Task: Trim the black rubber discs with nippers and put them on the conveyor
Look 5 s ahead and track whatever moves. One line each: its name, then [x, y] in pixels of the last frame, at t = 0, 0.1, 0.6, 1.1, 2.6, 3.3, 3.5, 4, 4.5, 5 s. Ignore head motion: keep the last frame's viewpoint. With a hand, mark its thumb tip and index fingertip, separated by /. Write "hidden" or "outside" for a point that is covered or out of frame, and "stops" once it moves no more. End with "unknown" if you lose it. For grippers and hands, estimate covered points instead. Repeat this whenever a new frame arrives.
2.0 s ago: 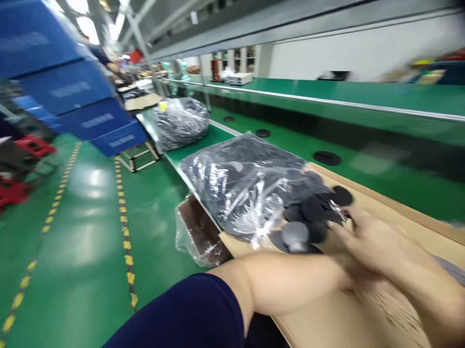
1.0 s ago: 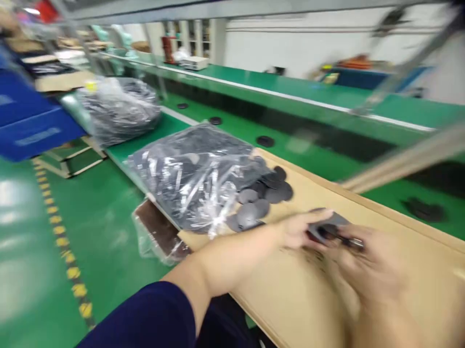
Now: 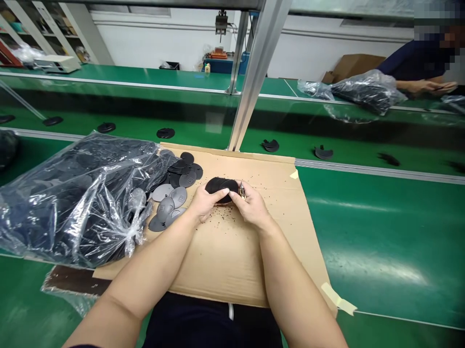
nippers with cream handles: [243, 192] [243, 193] [243, 199] [238, 202] [256, 189] [265, 193] [260, 190] [238, 191] [236, 192] [230, 192]
curved black rubber piece: [216, 187] [215, 188] [216, 188] [218, 182] [192, 138] stops
black rubber disc: [228, 189] [228, 190] [227, 191] [223, 189] [192, 139] stops
curved black rubber piece: [270, 146] [270, 146] [270, 146] [270, 146] [270, 146] [263, 139] [278, 143] [219, 194] [209, 183] [208, 184]
left hand: [229, 190]/[226, 183] [229, 191]/[226, 184] [228, 193]/[226, 184] [224, 185]/[222, 180] [243, 148]/[245, 141] [263, 143]/[258, 133] [269, 138]/[266, 132] [217, 179]/[208, 171] [210, 177]/[208, 174] [210, 178]/[208, 174]
right hand: [230, 191]/[228, 186] [230, 192]/[226, 185] [231, 191]/[232, 199] [228, 192]/[226, 191] [254, 180]/[257, 180] [265, 182]/[264, 183] [262, 181]/[262, 180] [229, 192]/[229, 185] [229, 192]/[229, 178] [225, 196]/[224, 184]

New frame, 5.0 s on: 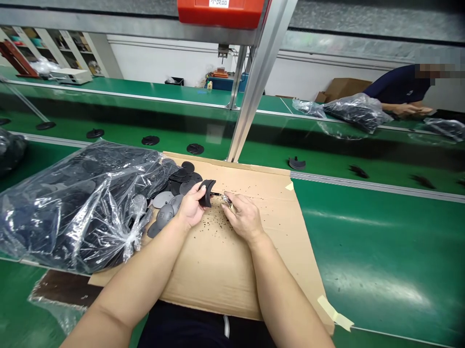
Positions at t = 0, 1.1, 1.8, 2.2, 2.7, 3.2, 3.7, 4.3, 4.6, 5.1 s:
nippers with cream handles: [228, 201] [230, 202] [232, 203] [225, 219] [232, 208] [246, 199] [227, 210] [216, 210] stops
curved black rubber piece: [207, 192] [206, 192] [218, 228] [218, 227] [222, 210] [213, 194] [210, 204] stops
left hand: [209, 187]/[207, 183] [210, 184]/[207, 181] [210, 184]/[210, 190] [208, 184]/[208, 189] [214, 188]/[212, 192] [218, 192]/[216, 190] [213, 187]/[215, 191] [212, 183]/[214, 193] [212, 184]/[213, 194] [216, 185]/[213, 196]
right hand: [223, 204]/[223, 193] [224, 205]/[221, 195] [220, 205]/[220, 197] [220, 232]/[215, 216] [224, 216]/[223, 202] [231, 201]/[234, 189] [218, 213]/[216, 196] [222, 216]/[214, 202] [223, 214]/[215, 203] [224, 215]/[216, 208]

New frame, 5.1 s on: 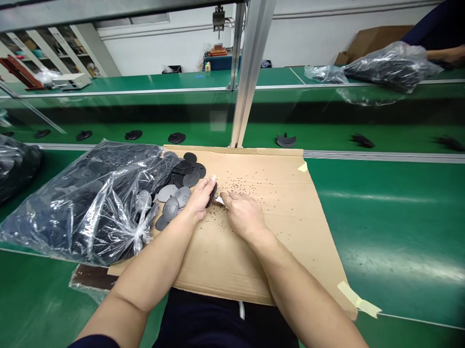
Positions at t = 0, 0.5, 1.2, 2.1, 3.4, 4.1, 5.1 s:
nippers with cream handles: [220, 200] [238, 191] [237, 165] [234, 147] [244, 187] [241, 199] [232, 196]
curved black rubber piece: [212, 193] [202, 190] [234, 195] [237, 186] [216, 183] [214, 184] [221, 186]
left hand: [217, 173]/[217, 186] [204, 173]/[214, 181] [230, 189]/[223, 186] [224, 184]/[223, 176] [224, 185]/[222, 177] [224, 187]/[221, 181] [221, 182]/[221, 181]
right hand: [230, 204]/[221, 198] [230, 194]/[230, 182] [225, 172]/[225, 164] [226, 155]/[227, 151] [232, 186]/[234, 186] [226, 189]/[227, 191] [225, 193]/[219, 190]

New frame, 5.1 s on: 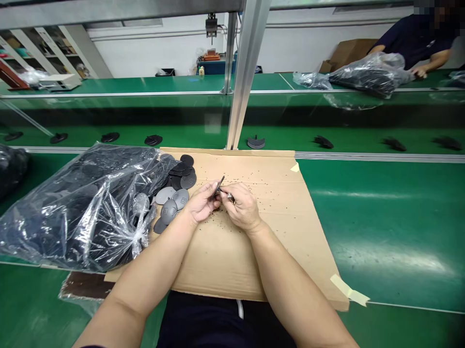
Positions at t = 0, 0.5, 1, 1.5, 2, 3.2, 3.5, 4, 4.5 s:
nippers with cream handles: [230, 196] [247, 193] [253, 190] [261, 190] [255, 186] [219, 195] [219, 194] [221, 193] [223, 192]
curved black rubber piece: [217, 188] [202, 178] [189, 143] stops
black rubber disc: [219, 187] [211, 184] [189, 143] stops
curved black rubber piece: [256, 143] [256, 143] [256, 143] [257, 141] [242, 153] [196, 183] stops
left hand: [219, 183]/[219, 183] [213, 176]/[204, 166] [237, 150]/[240, 144] [257, 146]/[255, 140] [240, 150]/[235, 145] [202, 180]/[199, 176] [203, 181]/[199, 177] [202, 182]/[195, 175] [200, 178]/[199, 176]
right hand: [223, 194]/[217, 192] [235, 182]/[244, 176] [247, 179]/[250, 179] [255, 179]/[257, 181] [245, 176]/[253, 180] [217, 198]/[217, 188] [221, 198]/[217, 189] [222, 199]/[218, 186] [219, 196]/[218, 181]

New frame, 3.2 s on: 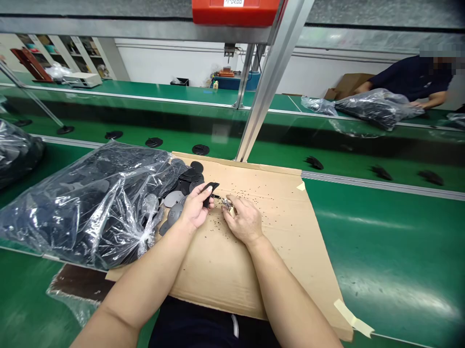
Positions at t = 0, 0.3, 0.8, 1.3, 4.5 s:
nippers with cream handles: [227, 204] [227, 204] [228, 203] [231, 202] [235, 177]
curved black rubber piece: [209, 190] [209, 191] [208, 190] [210, 191] [225, 194]
left hand: [214, 188]/[209, 184] [214, 189]/[209, 184] [213, 190]/[205, 182] [212, 186]/[210, 184] [225, 190]/[225, 188]
right hand: [225, 207]/[226, 197] [228, 208]/[226, 198] [230, 209]/[226, 196] [227, 205]/[227, 191] [217, 175]/[223, 172]

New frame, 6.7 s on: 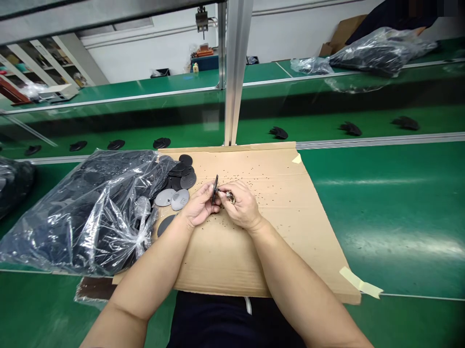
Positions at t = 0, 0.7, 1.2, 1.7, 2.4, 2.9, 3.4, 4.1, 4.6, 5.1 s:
nippers with cream handles: [230, 195] [252, 185] [260, 185] [265, 184] [262, 188] [262, 184] [262, 183] [238, 196] [244, 187] [242, 187]
curved black rubber piece: [214, 189] [192, 151] [191, 143] stops
black rubber disc: [217, 187] [193, 153] [191, 144] stops
curved black rubber piece: [278, 132] [278, 132] [278, 132] [275, 130] [265, 140] [266, 140] [258, 142] [216, 184] [205, 179] [207, 177]
left hand: [214, 186]/[218, 183] [199, 149]/[194, 142] [273, 137]/[273, 134] [275, 135]/[274, 127] [258, 142]/[257, 139] [268, 144]/[261, 135] [260, 145]/[246, 134] [224, 187]/[221, 177] [210, 179]/[205, 174] [210, 186]/[205, 172]
right hand: [222, 194]/[217, 192] [245, 175]/[245, 174] [254, 176]/[252, 179] [260, 176]/[256, 179] [260, 177]/[259, 178] [259, 177]/[257, 178] [263, 170]/[258, 169] [232, 181]/[225, 185] [232, 178]/[238, 179] [226, 188]/[237, 170]

